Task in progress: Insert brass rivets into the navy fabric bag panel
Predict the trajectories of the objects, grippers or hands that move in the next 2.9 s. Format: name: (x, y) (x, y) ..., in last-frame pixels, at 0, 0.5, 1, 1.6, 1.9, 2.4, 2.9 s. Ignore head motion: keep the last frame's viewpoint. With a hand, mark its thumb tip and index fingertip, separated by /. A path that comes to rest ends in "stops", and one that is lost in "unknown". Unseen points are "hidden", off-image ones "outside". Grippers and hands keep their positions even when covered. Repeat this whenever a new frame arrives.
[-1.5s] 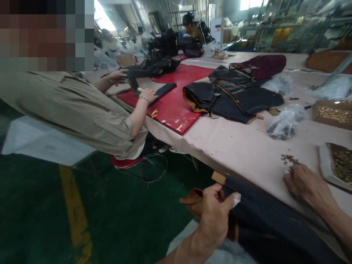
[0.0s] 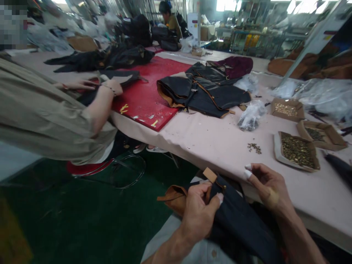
navy fabric bag panel with tan trim: (237, 216) (231, 210) (231, 207) (228, 208) (227, 216) (228, 236) (227, 251)
small brass rivet: (224, 186) (217, 182) (216, 180) (214, 180) (213, 185) (215, 192) hidden
left hand: (223, 196)/(220, 202) (216, 189)/(218, 189) (215, 185)/(215, 188) (214, 187)/(215, 186) (211, 190)/(215, 190) (214, 205)/(213, 198) (221, 216)/(224, 217)
right hand: (247, 175)/(246, 169) (251, 152)/(251, 150) (251, 150)/(251, 148) (253, 152)/(252, 150) (255, 156)/(254, 154) (246, 188)/(244, 185) (233, 221)/(227, 219)

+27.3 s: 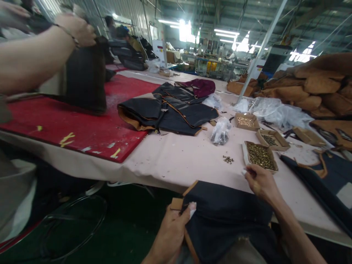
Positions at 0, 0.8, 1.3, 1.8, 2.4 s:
navy fabric bag panel with tan trim: (228, 219) (219, 218) (220, 222) (220, 227) (221, 234)
left hand: (195, 201)/(199, 194) (184, 200)/(183, 203) (182, 206)/(179, 195) (179, 210)/(176, 197) (180, 217)/(180, 204)
right hand: (249, 174)/(247, 172) (233, 170)/(229, 169) (233, 165)/(232, 166) (229, 170)/(230, 172) (230, 168)/(231, 171)

